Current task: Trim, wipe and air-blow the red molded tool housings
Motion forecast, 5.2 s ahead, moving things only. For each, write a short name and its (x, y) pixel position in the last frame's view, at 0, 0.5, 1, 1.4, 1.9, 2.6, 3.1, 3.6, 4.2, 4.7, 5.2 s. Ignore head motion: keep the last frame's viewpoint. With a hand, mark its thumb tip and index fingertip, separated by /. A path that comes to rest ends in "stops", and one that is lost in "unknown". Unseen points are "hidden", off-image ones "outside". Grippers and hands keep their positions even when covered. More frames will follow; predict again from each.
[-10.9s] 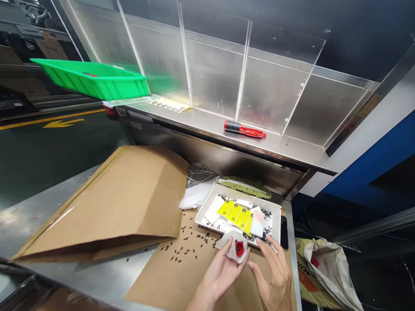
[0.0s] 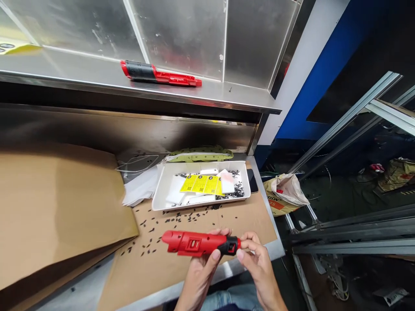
red and black tool housing: (201, 244) (204, 246) (200, 258) (198, 227) (176, 232) (189, 233) (191, 232) (190, 232) (156, 233) (128, 266) (165, 237)
right hand: (237, 252)/(233, 254) (233, 249)/(230, 252) (231, 244)/(227, 246) (237, 226)/(236, 236) (222, 226)/(219, 227) (217, 228)/(213, 230) (219, 227)/(216, 232) (219, 227)/(216, 228) (243, 211)/(240, 216) (225, 197)/(221, 200) (227, 197)/(232, 194)

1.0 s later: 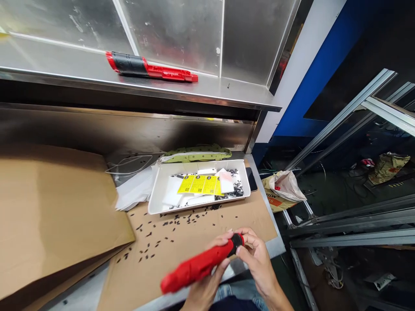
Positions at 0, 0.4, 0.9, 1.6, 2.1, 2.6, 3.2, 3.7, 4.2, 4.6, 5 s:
red and black tool housing: (203, 263) (198, 230) (175, 236) (189, 237) (191, 237) (191, 237) (153, 239) (124, 276) (163, 242) (178, 234) (180, 238)
right hand: (235, 247)/(229, 248) (240, 228)/(238, 237) (224, 227)/(220, 229) (219, 230)/(215, 232) (221, 230)/(217, 234) (221, 230)/(218, 231) (244, 211)/(240, 216) (224, 197)/(220, 200) (226, 197)/(230, 193) (226, 199)/(230, 195) (225, 199)/(226, 195)

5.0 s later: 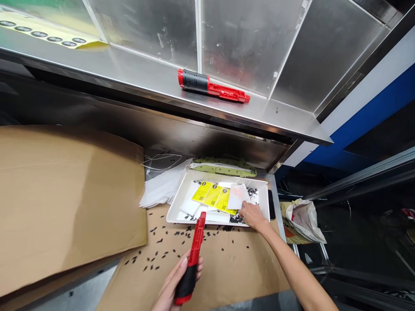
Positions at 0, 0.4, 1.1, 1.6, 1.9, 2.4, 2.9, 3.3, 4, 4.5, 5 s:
red and black tool housing: (193, 259) (184, 260) (225, 249) (236, 272) (237, 279) (239, 278) (241, 284) (241, 284) (240, 284) (241, 282) (241, 280)
metal nail clipper: hidden (251, 204) (272, 260) outside outside outside outside outside outside outside hidden
left hand: (187, 258)/(193, 251) (181, 260)/(186, 252) (221, 252)/(220, 235) (231, 261)/(243, 258) (229, 270)/(242, 264) (230, 276)/(243, 258) (234, 281)/(246, 262) (232, 278)/(248, 263) (230, 276)/(248, 270) (230, 274)/(249, 268) (232, 269)/(251, 268)
right hand: (241, 220)/(243, 215) (245, 210)/(250, 210) (274, 269)/(278, 257) outside outside outside outside outside outside outside unknown

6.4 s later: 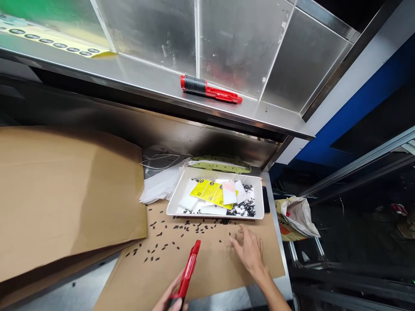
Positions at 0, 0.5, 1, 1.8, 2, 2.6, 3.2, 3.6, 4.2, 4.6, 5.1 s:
red and black tool housing: hidden hidden (256, 268) (266, 261) (265, 263) (265, 265) (264, 262) (263, 264) (265, 260) (264, 263) (267, 260)
white sponge with pink stain: (229, 192) (236, 187) (257, 214) (282, 247) (275, 254) (271, 259) (279, 248) (281, 255) (292, 242) (284, 254) (288, 249)
right hand: (236, 234)/(239, 226) (247, 189)/(239, 190) unknown

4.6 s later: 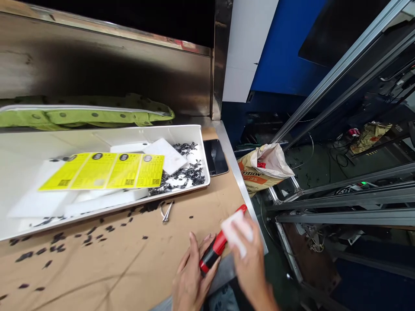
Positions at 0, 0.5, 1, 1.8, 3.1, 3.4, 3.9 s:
red and black tool housing: (221, 241) (224, 237) (222, 238) (216, 236) (215, 241) (213, 240) (218, 236)
white sponge with pink stain: (237, 232) (247, 222) (243, 228) (249, 226) (237, 233) (231, 236) (246, 224)
left hand: (214, 256)/(192, 233) (215, 257)/(190, 235) (214, 258)/(191, 236) (211, 256)/(201, 228) (213, 250)/(198, 227) stops
right hand: (236, 242)/(231, 224) (238, 244)/(231, 229) (240, 246)/(231, 231) (245, 233)/(245, 215) (237, 244)/(228, 226) (237, 242)/(226, 225) (244, 226)/(239, 212)

